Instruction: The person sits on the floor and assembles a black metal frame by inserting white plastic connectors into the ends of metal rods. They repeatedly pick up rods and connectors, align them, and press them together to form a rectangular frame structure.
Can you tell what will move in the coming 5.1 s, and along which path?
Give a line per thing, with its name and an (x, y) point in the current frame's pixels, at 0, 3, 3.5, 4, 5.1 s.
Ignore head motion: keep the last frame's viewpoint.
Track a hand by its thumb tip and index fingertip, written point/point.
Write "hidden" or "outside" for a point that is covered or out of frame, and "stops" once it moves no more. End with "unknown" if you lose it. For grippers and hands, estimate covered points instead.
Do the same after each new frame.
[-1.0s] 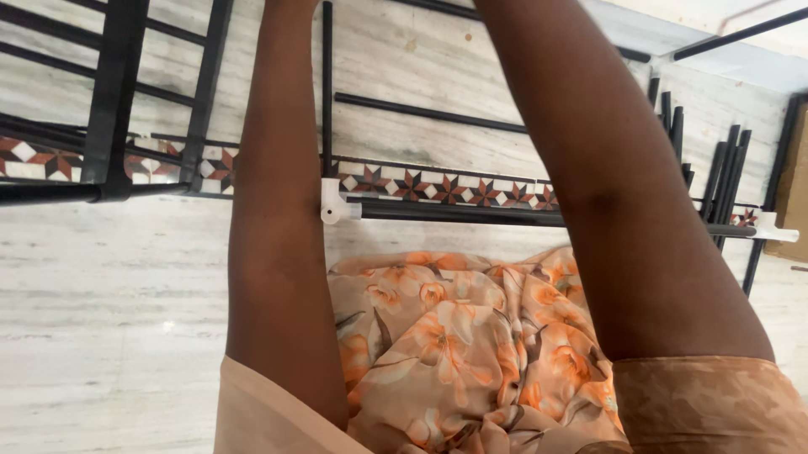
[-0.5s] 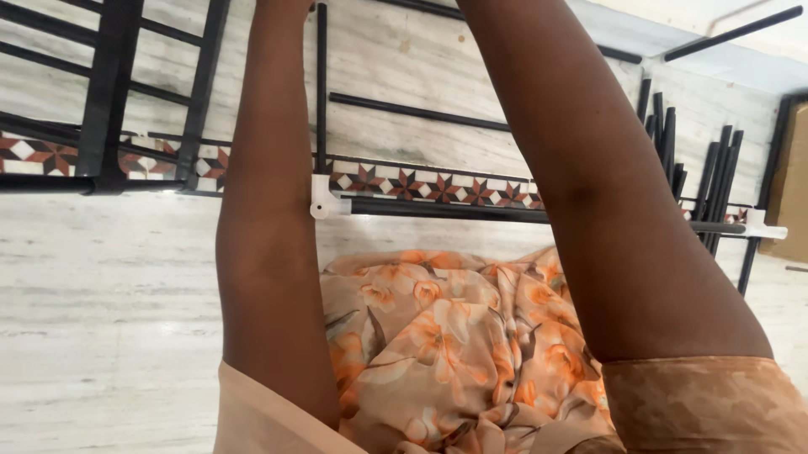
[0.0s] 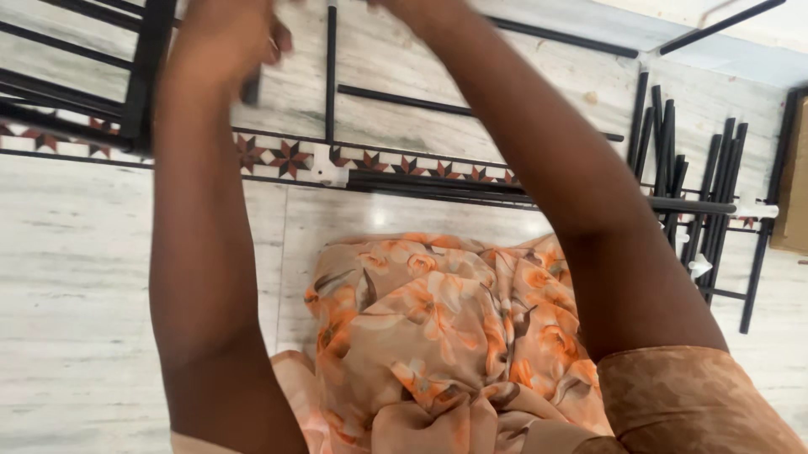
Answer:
left hand: outside/(288, 11) outside/(307, 21) outside/(323, 16) outside/(323, 6) (324, 190)/(314, 191)

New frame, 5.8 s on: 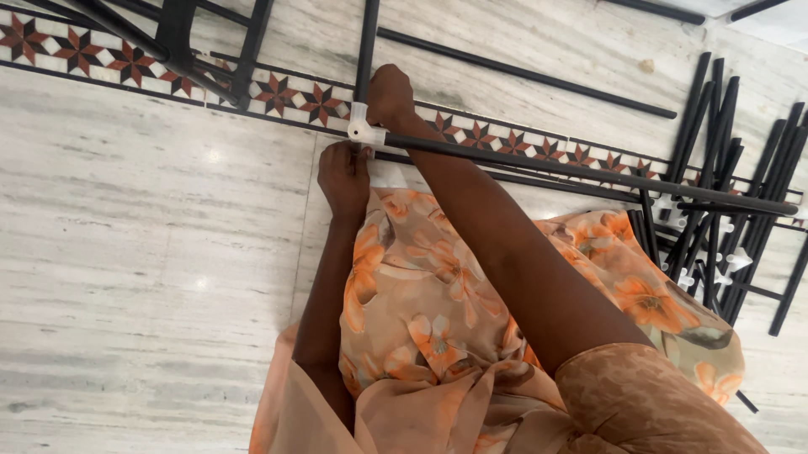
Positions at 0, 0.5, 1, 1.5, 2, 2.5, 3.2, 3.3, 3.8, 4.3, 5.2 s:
black rod frame with white corner connectors: (555, 169) (564, 173) (588, 195) (613, 207) (586, 190) (665, 241) (686, 260) stops
left hand: (368, 148)/(356, 150) (365, 147)/(355, 150) (367, 151)/(354, 144) (334, 147)/(340, 123) (289, 45)/(252, 8) (314, 73)/(302, 46) (487, 128)/(494, 99) (540, 182)/(573, 158) (550, 224)/(599, 205) (541, 229)/(576, 200) (637, 227)/(647, 204)
right hand: (365, 105)/(376, 100) (358, 106)/(372, 102) (375, 119)/(390, 116) (496, 191)/(498, 169) (800, 228)/outside (711, 206)/(732, 187) (665, 225)/(663, 210) (649, 225)/(649, 210) (650, 225)/(652, 228) (648, 220)/(672, 204) (799, 266)/outside

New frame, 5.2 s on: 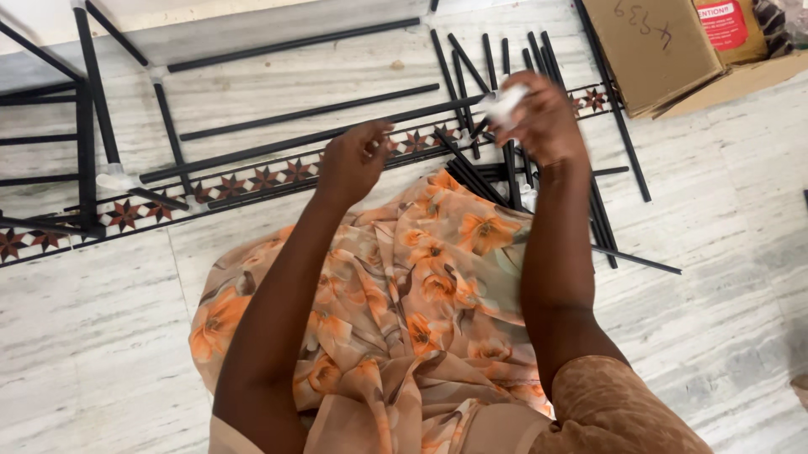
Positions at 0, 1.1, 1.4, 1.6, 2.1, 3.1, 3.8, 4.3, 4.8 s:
white plastic corner connector: (508, 103) (397, 135) (399, 142) (399, 136) (395, 134) (390, 128) (390, 132) (405, 134) (401, 130)
left hand: (389, 151)/(387, 133) (383, 132)/(387, 118) (386, 139)/(389, 124) (387, 140)/(386, 112) (390, 140)/(389, 116) (381, 130)/(385, 113) (375, 127)/(374, 117) (390, 141)/(395, 121) (393, 143)/(397, 121)
right hand: (505, 109)/(500, 93) (414, 140)/(411, 126) (410, 134)/(401, 123) (409, 134)/(401, 122) (404, 140)/(401, 125) (406, 145)/(403, 121) (398, 154)/(407, 126) (397, 151)/(403, 118) (407, 148)/(408, 105)

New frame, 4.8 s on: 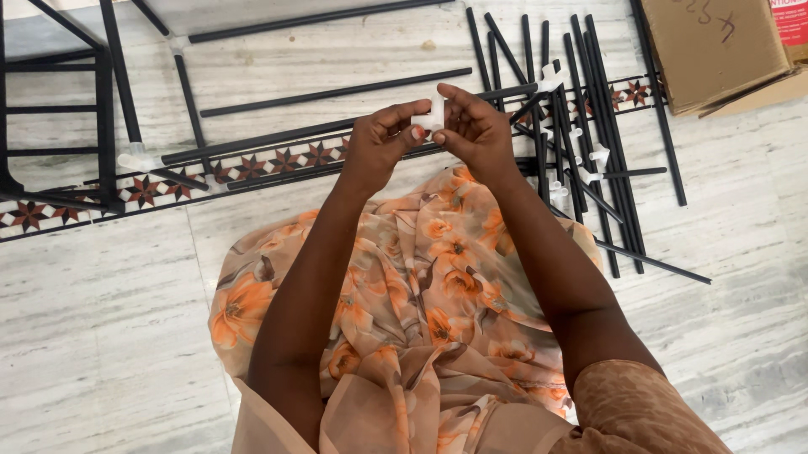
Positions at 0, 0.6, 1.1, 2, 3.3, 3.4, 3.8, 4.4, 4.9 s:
black rod frame with white corner connectors: (333, 126) (333, 126) (333, 126) (333, 126) (343, 107) (348, 107) (338, 120) stops
white plastic corner connector: (431, 116) (430, 131) (447, 169) (415, 184) hidden hidden hidden hidden hidden
white plastic corner connector: hidden hidden hidden hidden (622, 113) (638, 106) (556, 115) (503, 149) (493, 128)
short black metal rod: hidden hidden hidden hidden (577, 104) (587, 103) (483, 144) (463, 195) (399, 173)
left hand: (421, 130)/(426, 106) (418, 128)/(423, 114) (444, 169)/(434, 167) (416, 192)/(415, 176) (159, 135)/(164, 149) (167, 131)/(165, 145) (434, 186)/(415, 148) (463, 223)/(449, 239) (399, 183)/(400, 168)
right hand: (436, 135)/(440, 89) (442, 124)/(444, 108) (605, 73)/(601, 65) (588, 134)/(590, 131) (632, 115)/(632, 105) (647, 109)/(645, 99) (573, 100)/(577, 103) (509, 142)/(492, 159) (471, 134)/(479, 135)

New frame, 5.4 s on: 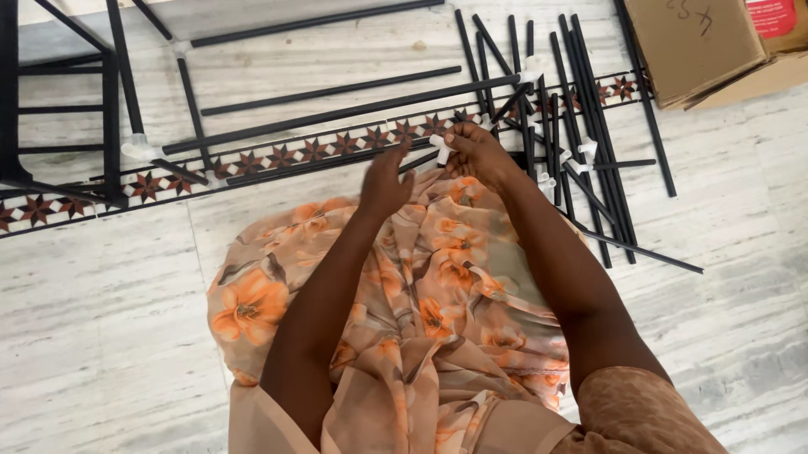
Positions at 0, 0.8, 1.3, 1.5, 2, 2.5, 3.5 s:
white plastic corner connector: (441, 149) (425, 144) (424, 145) (427, 147) (425, 148) (424, 148) (486, 68)
left hand: (411, 175)/(409, 146) (416, 157)/(413, 147) (418, 159)/(416, 140) (420, 162)/(420, 138) (412, 156)/(419, 142) (405, 147)/(417, 158) (407, 135)/(400, 118)
right hand: (446, 135)/(445, 141) (433, 151)/(428, 126) (437, 147)/(428, 137) (441, 141)/(428, 138) (433, 149)/(427, 140) (429, 153)/(428, 145) (485, 76)/(486, 72)

